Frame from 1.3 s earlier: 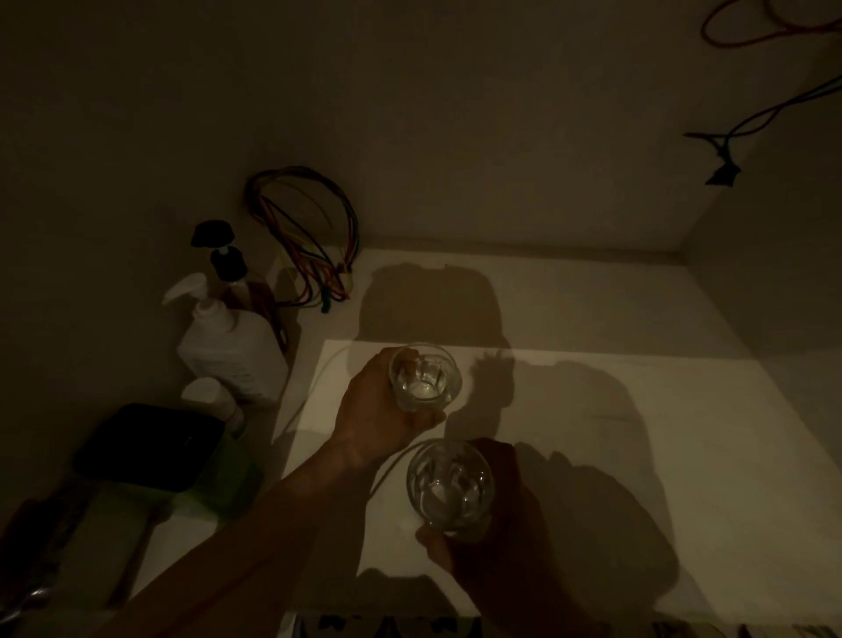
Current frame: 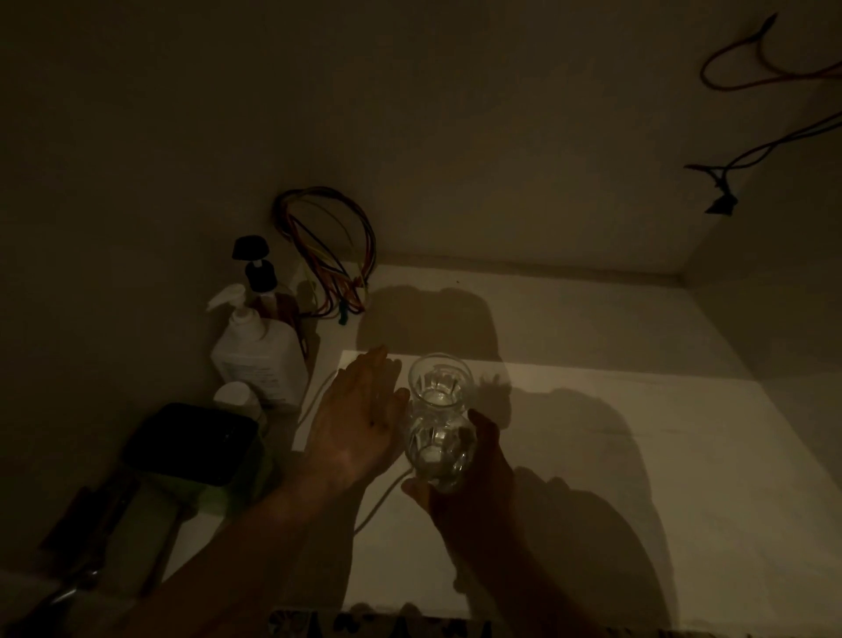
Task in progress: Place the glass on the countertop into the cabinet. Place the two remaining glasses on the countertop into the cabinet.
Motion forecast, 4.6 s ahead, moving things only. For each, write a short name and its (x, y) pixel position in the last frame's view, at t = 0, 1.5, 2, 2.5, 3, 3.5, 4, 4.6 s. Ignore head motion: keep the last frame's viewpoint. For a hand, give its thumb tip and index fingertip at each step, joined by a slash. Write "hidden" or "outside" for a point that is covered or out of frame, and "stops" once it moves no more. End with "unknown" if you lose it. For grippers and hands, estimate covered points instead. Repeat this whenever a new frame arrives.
small clear glass: (441, 449) (457, 461) stops

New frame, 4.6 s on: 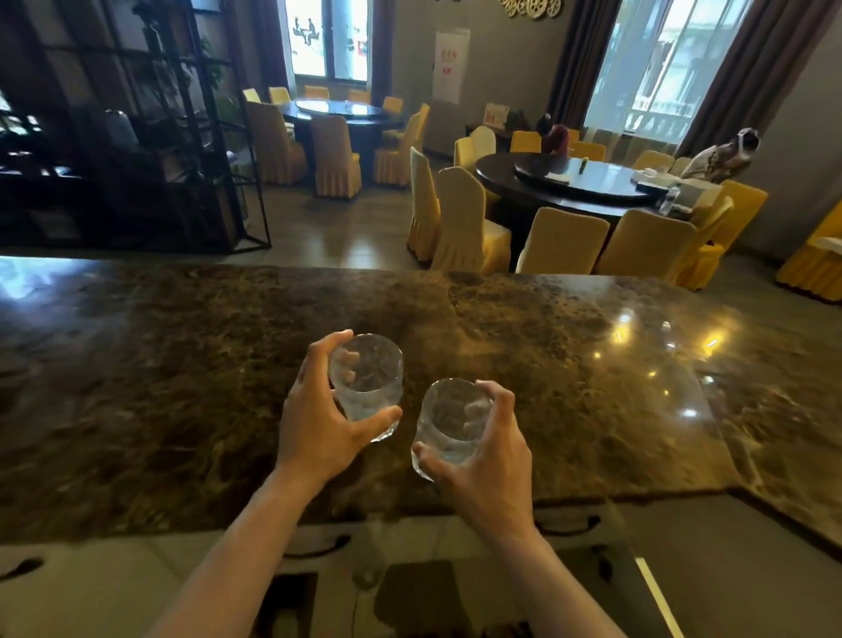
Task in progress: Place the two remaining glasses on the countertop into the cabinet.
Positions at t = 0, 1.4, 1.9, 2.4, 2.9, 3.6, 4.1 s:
tall textured glass: (368, 383) (403, 622) (405, 553) (404, 536) (404, 536) (402, 547) (402, 547)
tall textured glass: (451, 428) outside (419, 589) (418, 578) (416, 578) (402, 574) (400, 567)
left hand: (403, 417)/(352, 336) outside/(398, 601) (408, 564)/(400, 540) (412, 549)/(398, 520) (411, 550)/(395, 518) (388, 540)/(378, 522) (381, 537)/(374, 522)
right hand: (410, 447)/(471, 384) outside/(459, 635) (408, 608)/(422, 578) (404, 598)/(423, 571) (402, 597)/(419, 571) (388, 596)/(407, 565) (388, 585)/(404, 557)

